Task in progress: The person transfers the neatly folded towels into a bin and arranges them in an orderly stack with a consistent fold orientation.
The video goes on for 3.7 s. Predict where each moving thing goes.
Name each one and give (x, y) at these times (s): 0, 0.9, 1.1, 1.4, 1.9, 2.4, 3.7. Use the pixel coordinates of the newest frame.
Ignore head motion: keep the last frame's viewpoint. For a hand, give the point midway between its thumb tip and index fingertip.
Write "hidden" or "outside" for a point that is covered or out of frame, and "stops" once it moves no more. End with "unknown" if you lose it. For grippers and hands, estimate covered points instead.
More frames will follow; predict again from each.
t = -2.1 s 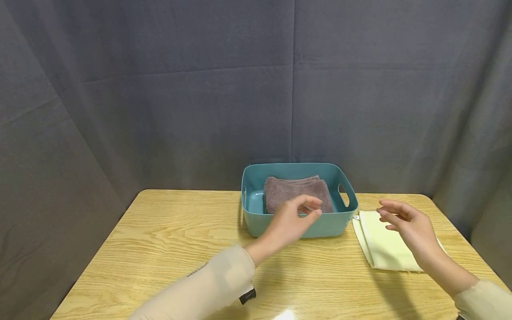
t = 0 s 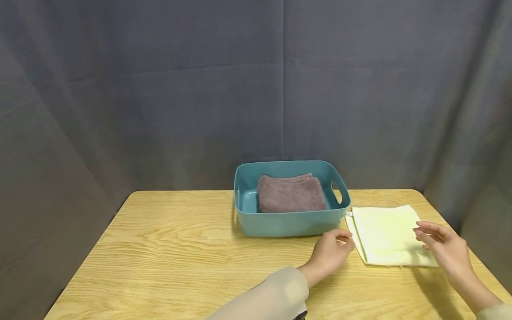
left hand: (349, 234) (358, 234) (356, 233) (355, 231) stops
right hand: (405, 225) (424, 221) (422, 222) (418, 224) (415, 225) (420, 228) unknown

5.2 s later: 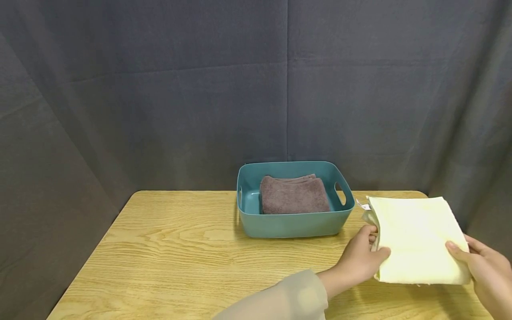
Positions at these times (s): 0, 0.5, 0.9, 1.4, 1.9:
folded pale yellow towel: (416, 240) (407, 242) (398, 244) (385, 244) (370, 244)
left hand: (378, 233) (369, 236) (362, 239) (348, 241) (333, 241)

